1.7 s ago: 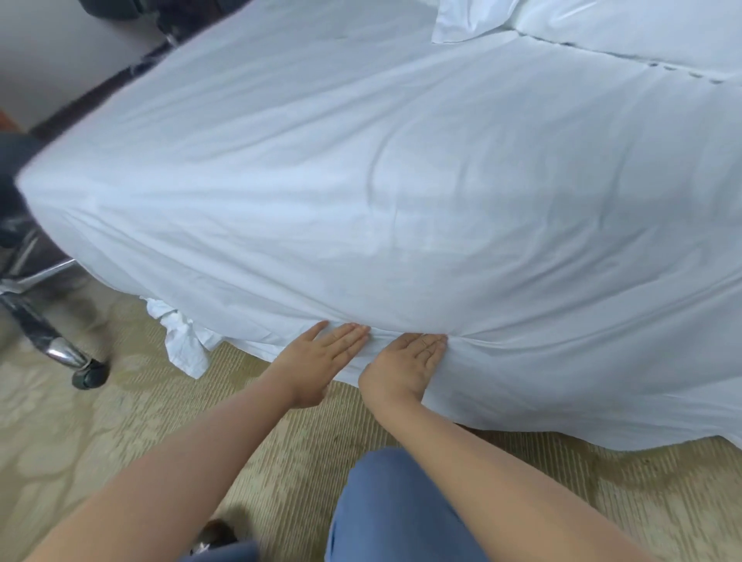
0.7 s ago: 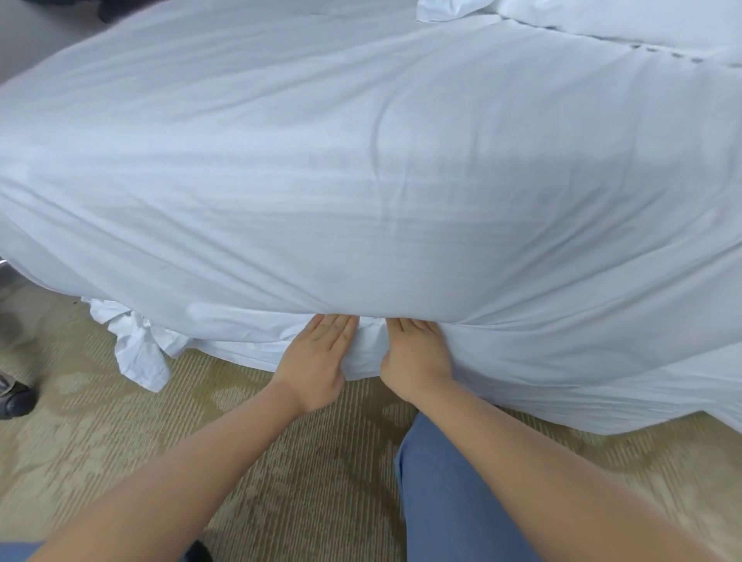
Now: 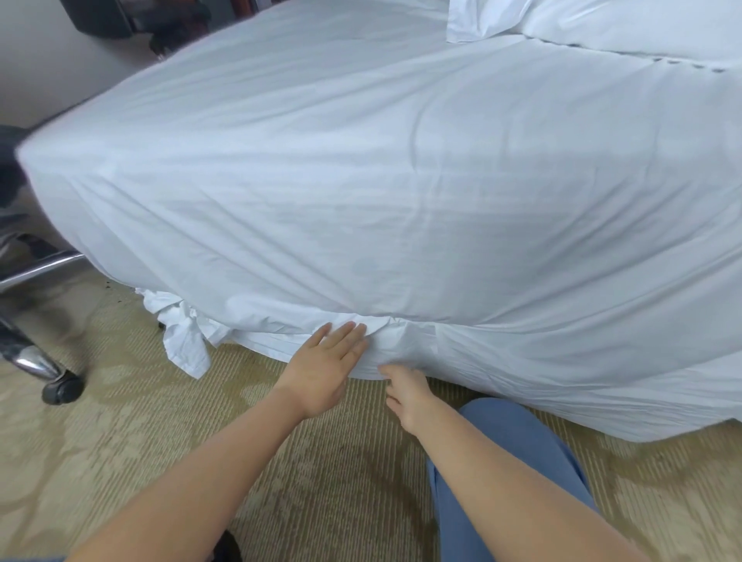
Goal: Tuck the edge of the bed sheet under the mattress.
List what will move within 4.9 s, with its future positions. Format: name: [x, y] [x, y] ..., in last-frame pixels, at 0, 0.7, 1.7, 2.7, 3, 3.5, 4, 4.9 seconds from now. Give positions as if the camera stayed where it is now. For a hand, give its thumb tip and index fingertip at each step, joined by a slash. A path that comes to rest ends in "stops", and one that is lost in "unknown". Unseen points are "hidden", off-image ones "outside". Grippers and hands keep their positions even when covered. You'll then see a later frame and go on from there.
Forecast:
white bed sheet: [417, 197] [416, 191] [417, 190] [404, 188] [405, 190] [393, 189] [375, 186] [363, 185]
left hand: [325, 398]/[351, 352] [331, 357]/[348, 330] [314, 367]/[342, 325] [311, 360]/[329, 319] [303, 358]/[323, 320] [291, 332]/[299, 317] [268, 335]/[282, 311] [242, 361]/[263, 312]
right hand: [374, 368]/[381, 366] [382, 353]/[377, 343] [393, 375]/[378, 347] [373, 384]/[365, 324] [368, 387]/[348, 342] [336, 352]/[323, 304] [342, 370]/[322, 320] [306, 346]/[288, 295]

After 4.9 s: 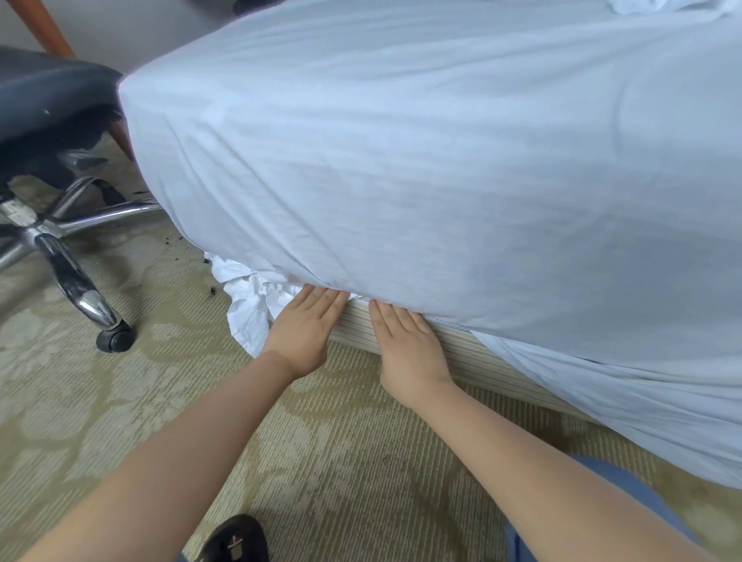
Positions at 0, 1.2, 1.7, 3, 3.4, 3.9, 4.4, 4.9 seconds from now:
white bed sheet: [475, 174] [485, 174] [484, 174] [540, 190] [556, 195] [589, 203] [597, 187] [627, 200]
left hand: [303, 349]/[332, 300] [314, 334]/[331, 287] [321, 345]/[332, 306] [414, 361]/[429, 329] [469, 383]/[485, 350] [515, 394]/[532, 362] [541, 387]/[572, 336] [523, 426]/[565, 394]
right hand: [379, 347]/[370, 287] [390, 355]/[382, 295] [390, 353]/[384, 292] [469, 369]/[465, 314] [533, 445]/[518, 374] [588, 397]/[564, 342] [632, 466]/[620, 437] [651, 412]/[620, 376]

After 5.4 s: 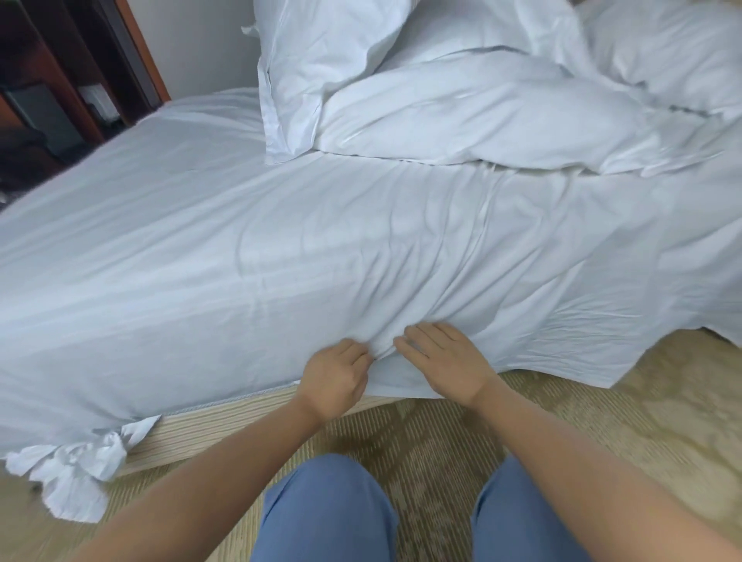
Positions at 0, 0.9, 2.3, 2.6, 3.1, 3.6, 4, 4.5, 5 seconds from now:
white bed sheet: [348, 261] [335, 258] [322, 263] [321, 261] [318, 261] [321, 266] stops
left hand: [361, 366]/[363, 370] [331, 392]/[343, 375] [317, 415]/[342, 367] [302, 431]/[324, 387] [320, 412]/[327, 362] [318, 415]/[322, 361] [318, 414]/[323, 365] [324, 413]/[329, 363] [337, 411]/[335, 358]
right hand: [431, 349]/[406, 337] [425, 377]/[402, 354] [376, 401]/[347, 385] [384, 435]/[354, 395] [355, 377]/[346, 358] [382, 433]/[354, 405] [359, 407]/[337, 366] [358, 386]/[356, 354] [374, 397]/[362, 359]

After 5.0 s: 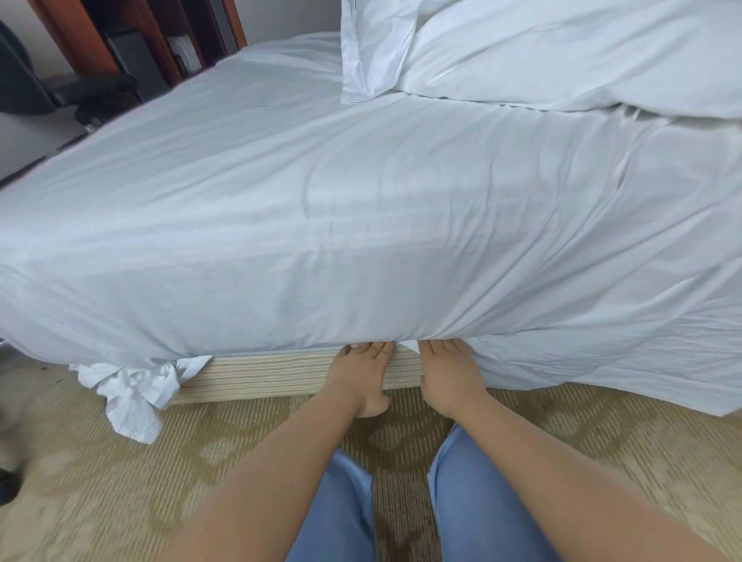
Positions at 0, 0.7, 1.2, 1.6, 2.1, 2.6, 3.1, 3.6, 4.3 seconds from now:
white bed sheet: [388, 226] [392, 222] [393, 222] [390, 224] [398, 224] [396, 225] [401, 222] [397, 222] [406, 223]
left hand: [389, 387]/[393, 329] [388, 387]/[395, 331] [396, 388]/[396, 330] [403, 389]/[412, 334] [421, 394]/[419, 329] [409, 389]/[419, 328] [414, 389]/[420, 327] [423, 390]/[436, 339] [454, 383]/[456, 326]
right hand: [429, 378]/[421, 335] [426, 349]/[422, 358] [433, 340]/[438, 339] [480, 345]/[486, 339] [436, 365]/[427, 332] [483, 396]/[472, 365] [453, 362]/[454, 327] [486, 385]/[475, 370] [473, 344]/[464, 356]

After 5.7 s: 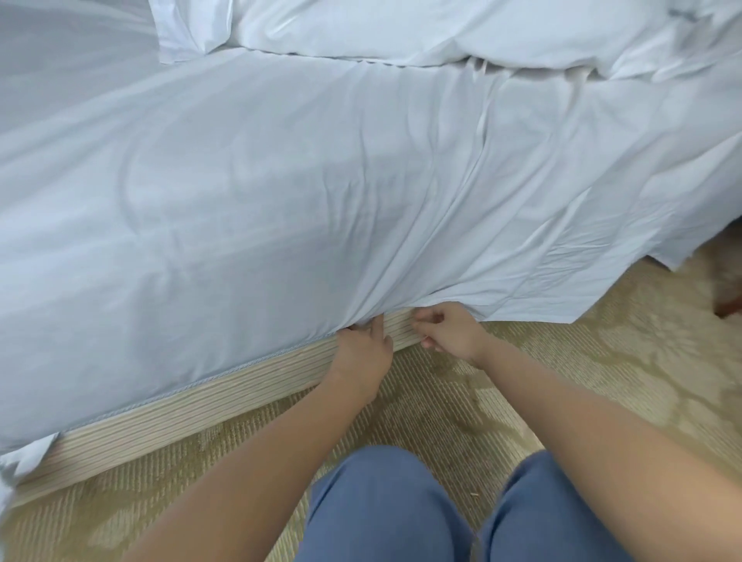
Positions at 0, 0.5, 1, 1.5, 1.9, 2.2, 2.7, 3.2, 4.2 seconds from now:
white bed sheet: [313, 203] [372, 194] [422, 183] [456, 188] [451, 181] [458, 179] [462, 178] [466, 183] [495, 180]
left hand: [359, 376]/[381, 330] [419, 311]/[420, 310] [433, 299]/[437, 307] [480, 297]/[478, 298] [498, 261]/[493, 263] [489, 256]/[495, 256] [496, 262]/[498, 266] [491, 285]/[486, 294] [519, 282]/[507, 262]
right hand: [412, 322]/[412, 319] [476, 285]/[473, 296] [481, 272]/[495, 289] [522, 269]/[527, 284] [527, 265]/[515, 274] [526, 262]/[544, 274] [529, 265]/[526, 264] [548, 275]/[534, 268] [573, 250]/[555, 255]

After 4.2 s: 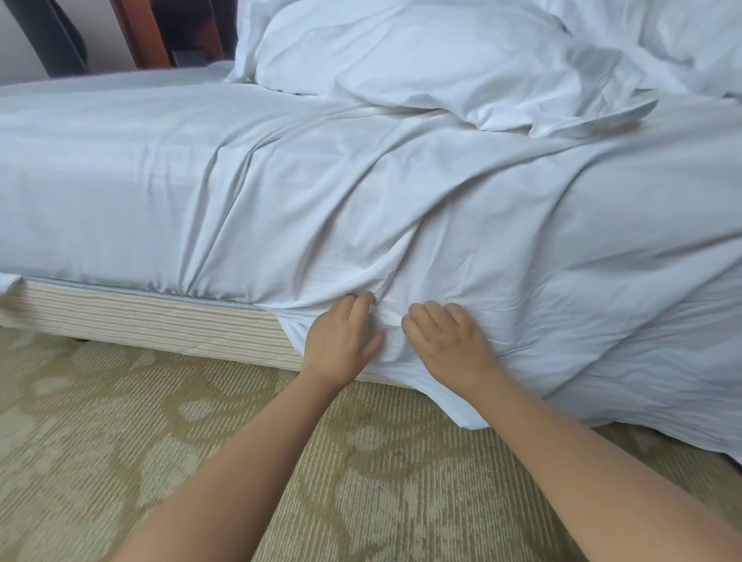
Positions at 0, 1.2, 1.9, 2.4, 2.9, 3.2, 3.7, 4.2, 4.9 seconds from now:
white bed sheet: [354, 209] [373, 232] [417, 235] [434, 233] [418, 235] [419, 233] [420, 228] [416, 224] [411, 224]
left hand: [380, 339]/[370, 309] [446, 384]/[435, 393] [424, 361]/[447, 341] [455, 377]/[463, 381] [405, 351]/[408, 351] [384, 375]/[391, 339] [393, 372]/[398, 327] [387, 367]/[390, 328] [407, 349]/[397, 323]
right hand: [428, 319]/[415, 321] [479, 374]/[475, 364] [545, 367]/[515, 342] [530, 386]/[532, 389] [522, 393]/[522, 368] [482, 408]/[468, 360] [479, 371]/[471, 346] [454, 329]/[451, 309] [450, 353]/[447, 332]

